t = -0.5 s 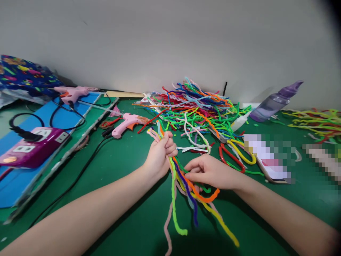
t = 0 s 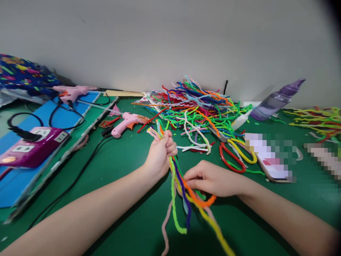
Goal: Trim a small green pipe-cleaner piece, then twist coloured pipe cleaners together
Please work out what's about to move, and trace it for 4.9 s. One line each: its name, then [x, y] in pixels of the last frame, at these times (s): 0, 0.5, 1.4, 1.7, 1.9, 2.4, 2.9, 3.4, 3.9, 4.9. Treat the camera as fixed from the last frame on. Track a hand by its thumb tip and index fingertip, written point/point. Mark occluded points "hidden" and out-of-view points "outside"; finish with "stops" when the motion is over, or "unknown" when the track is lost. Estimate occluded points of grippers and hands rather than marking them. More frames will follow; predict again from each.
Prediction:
bunch of multicoloured pipe cleaners: [179, 181] [180, 180] [178, 179] [177, 182] [176, 185] [179, 184] [182, 184] [184, 183] [186, 185] [188, 192]
long wavy orange pipe cleaner: [206, 117] [206, 117] [206, 117] [206, 117] [206, 117] [206, 117] [203, 121] [203, 124] [201, 127] [195, 126]
left hand: [170, 131]/[170, 136] [170, 131]/[171, 135] [168, 129]/[168, 133] [169, 134]/[170, 136] [178, 137]/[178, 140] [181, 138]/[185, 142] [181, 138]/[184, 142] [185, 140]/[188, 145] [188, 141]/[193, 145] [202, 155]/[207, 161]
right hand: [189, 185]/[196, 195] [194, 188]/[205, 187] [200, 205]/[213, 214] [201, 215]/[216, 228] [199, 226]/[215, 231] [217, 132]/[213, 129] [208, 137]/[203, 133] [198, 157]/[189, 154] [203, 134]/[204, 137] [188, 107]/[186, 109]

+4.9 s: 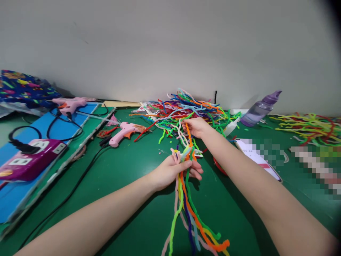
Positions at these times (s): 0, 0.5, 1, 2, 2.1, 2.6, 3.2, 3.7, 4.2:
bunch of multicoloured pipe cleaners: [183, 196] [181, 202] [176, 211] [179, 201] [180, 199] stops
long wavy orange pipe cleaner: [189, 134] hidden hidden [205, 148] [207, 149] [210, 150] [212, 149] [213, 152] [218, 146]
left hand: [195, 161]/[200, 167] [202, 179]/[206, 193] [204, 198]/[204, 225] [195, 169]/[202, 178] [194, 167]/[202, 176] [194, 169]/[198, 178] stops

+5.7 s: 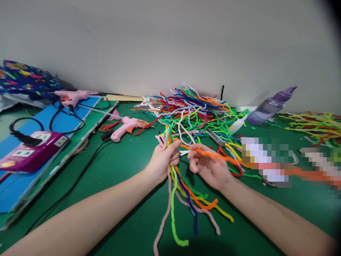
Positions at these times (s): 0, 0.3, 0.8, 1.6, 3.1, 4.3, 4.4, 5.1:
bunch of multicoloured pipe cleaners: [176, 183] [177, 186] [177, 186] [174, 194] [172, 189] [172, 188] [172, 185] [171, 181]
long wavy orange pipe cleaner: [242, 164] [232, 143] [245, 137] [227, 117] [216, 130] [226, 126] [216, 136] [220, 136]
left hand: [183, 140]/[175, 148] [187, 145]/[176, 152] [191, 148]/[185, 152] [194, 156]/[183, 161] [188, 150]/[186, 155] [188, 149]/[179, 154] [185, 146]/[178, 152] [177, 138]/[167, 144]
right hand: [200, 152]/[194, 148] [206, 144]/[198, 145] [215, 146]/[205, 151] [216, 143]/[208, 156] [213, 140]/[208, 154] [209, 137]/[208, 134] [210, 136]/[210, 134] [212, 136]/[208, 140]

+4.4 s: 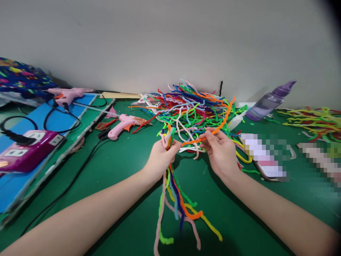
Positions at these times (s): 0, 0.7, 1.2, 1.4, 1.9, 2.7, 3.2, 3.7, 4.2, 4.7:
bunch of multicoloured pipe cleaners: [170, 182] [169, 178] [168, 173] [168, 172] [168, 174] [171, 179] [170, 177] [170, 178] [169, 179] [166, 170]
long wavy orange pipe cleaner: [214, 132] [218, 132] [200, 132] [206, 132] [218, 169] [213, 181] [214, 173] [209, 181] [200, 169] [195, 176]
left hand: [183, 142]/[176, 148] [175, 134]/[165, 141] [170, 132]/[162, 139] [170, 131]/[162, 139] [172, 131]/[165, 139] [178, 137]/[169, 147] [179, 135]/[170, 144] [179, 136]/[172, 145] [180, 137]/[172, 148] [170, 129]/[164, 138]
right hand: [208, 132]/[208, 130] [210, 132]/[206, 136] [204, 139]/[207, 155] [206, 140]/[205, 154] [187, 153]/[183, 143] [190, 159]/[182, 157] [190, 148]/[184, 158] [186, 153]/[187, 160] [192, 163]/[190, 164] [185, 163]/[181, 174]

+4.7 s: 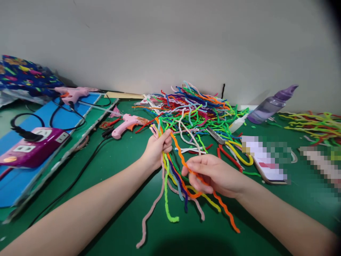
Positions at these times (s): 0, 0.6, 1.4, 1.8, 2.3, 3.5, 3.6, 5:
bunch of multicoloured pipe cleaners: [169, 169] [167, 169] [164, 162] [164, 162] [163, 163] [157, 177] [156, 177] [177, 155]
long wavy orange pipe cleaner: [198, 176] [196, 173] [200, 178] [206, 173] [196, 174] [184, 180] [184, 178] [203, 175]
left hand: [174, 130]/[168, 139] [174, 133]/[167, 140] [165, 124]/[160, 130] [166, 124]/[162, 131] [167, 125]/[162, 132] [162, 138]/[156, 148] [162, 137]/[156, 147] [182, 120]/[180, 127]
right hand: [188, 163]/[184, 174] [204, 177]/[195, 170] [189, 169]/[187, 178] [188, 161]/[189, 175] [196, 169]/[195, 178] [214, 214]/[204, 208] [211, 205]/[201, 210] [209, 190]/[207, 201]

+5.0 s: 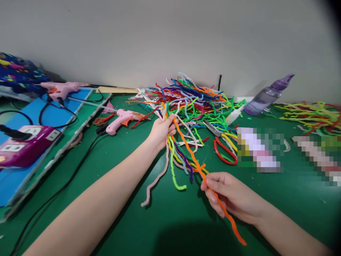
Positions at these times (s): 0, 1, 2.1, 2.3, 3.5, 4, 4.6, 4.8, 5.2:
bunch of multicoloured pipe cleaners: [173, 148] [170, 146] [165, 142] [163, 139] [141, 126] [142, 127] [151, 132] [160, 137] [160, 137]
long wavy orange pipe cleaner: [198, 166] [184, 155] [178, 147] [177, 146] [165, 145] [157, 151] [155, 179] [164, 177] [166, 180]
left hand: [177, 113]/[175, 120] [173, 113]/[172, 122] [159, 108]/[158, 114] [153, 105]/[152, 110] [140, 94]/[136, 100] [143, 91]/[138, 92] [153, 91]/[145, 95] [159, 95]/[155, 99] [160, 97]/[156, 101]
right hand: [205, 181]/[203, 191] [202, 186]/[200, 189] [211, 194]/[201, 185] [214, 185]/[204, 177] [204, 201]/[193, 191] [193, 185]/[186, 188] [184, 195]/[171, 187] [183, 198]/[164, 207] [190, 225]/[164, 235]

